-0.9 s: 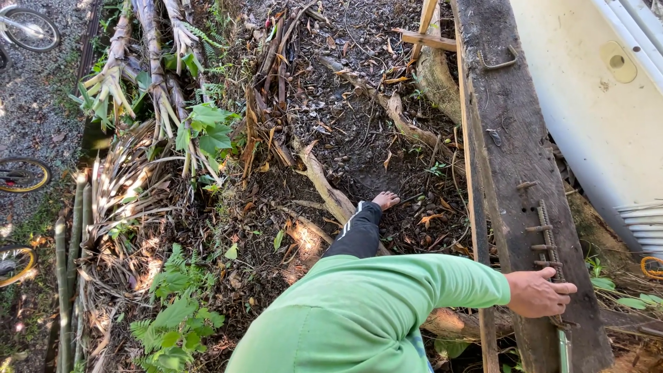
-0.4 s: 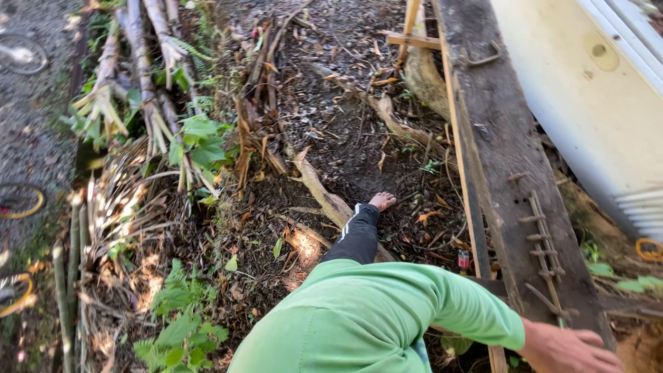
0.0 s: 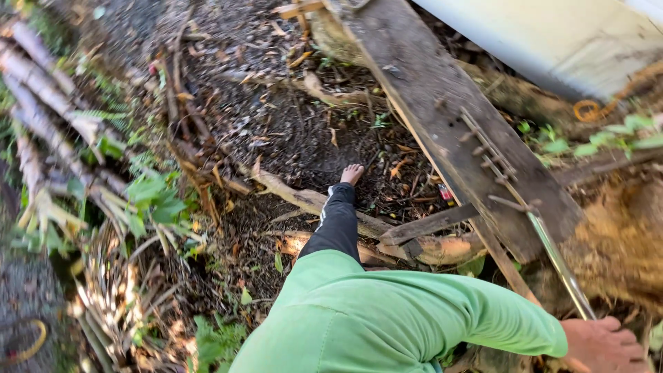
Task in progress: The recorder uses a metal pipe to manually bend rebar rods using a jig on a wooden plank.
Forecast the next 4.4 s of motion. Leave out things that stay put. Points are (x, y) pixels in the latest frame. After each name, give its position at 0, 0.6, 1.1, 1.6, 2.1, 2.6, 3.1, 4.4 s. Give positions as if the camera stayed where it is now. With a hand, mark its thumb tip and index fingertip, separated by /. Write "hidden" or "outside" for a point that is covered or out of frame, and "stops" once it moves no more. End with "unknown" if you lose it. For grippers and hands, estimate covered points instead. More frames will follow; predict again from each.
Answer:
shiny metal pipe: (568, 278) (595, 323) (602, 336) (547, 311) (546, 315) (534, 304) (458, 283) (469, 284)
short rebar rod: (514, 194) (514, 194) (514, 194) (549, 188) (557, 189) (591, 176) (552, 195) (555, 196)
left hand: outside/(646, 371) outside outside (558, 367)/outside outside outside (406, 341)/(404, 334) (391, 348)/(400, 343)

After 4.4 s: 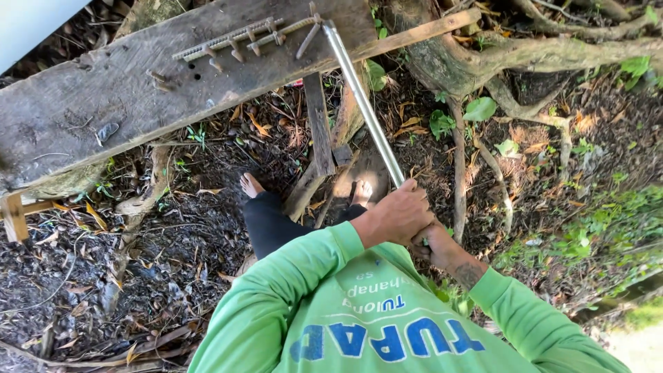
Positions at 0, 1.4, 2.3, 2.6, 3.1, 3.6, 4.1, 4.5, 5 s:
shiny metal pipe: (374, 133) (353, 154) (326, 186) (334, 217) (328, 249) (332, 241) (325, 246) (323, 192) (314, 197)
short rebar rod: (289, 29) (308, 18) (328, 3) outside outside outside (324, 13) (317, 18) (327, 19)
left hand: (419, 234)/(415, 223) (372, 253)/(371, 249) (337, 200)/(325, 196) (344, 223)/(337, 228) (351, 230)/(341, 232) (352, 222)/(340, 226) (344, 225)/(333, 229) (332, 198)/(323, 191) (317, 197)/(295, 176)
right hand: (415, 239)/(415, 232) (357, 271)/(357, 254) (375, 25)/(383, 8) outside outside (282, 22)/(286, 13) (365, 9)/outside (349, 18)/(351, 6) (358, 12)/(356, 6)

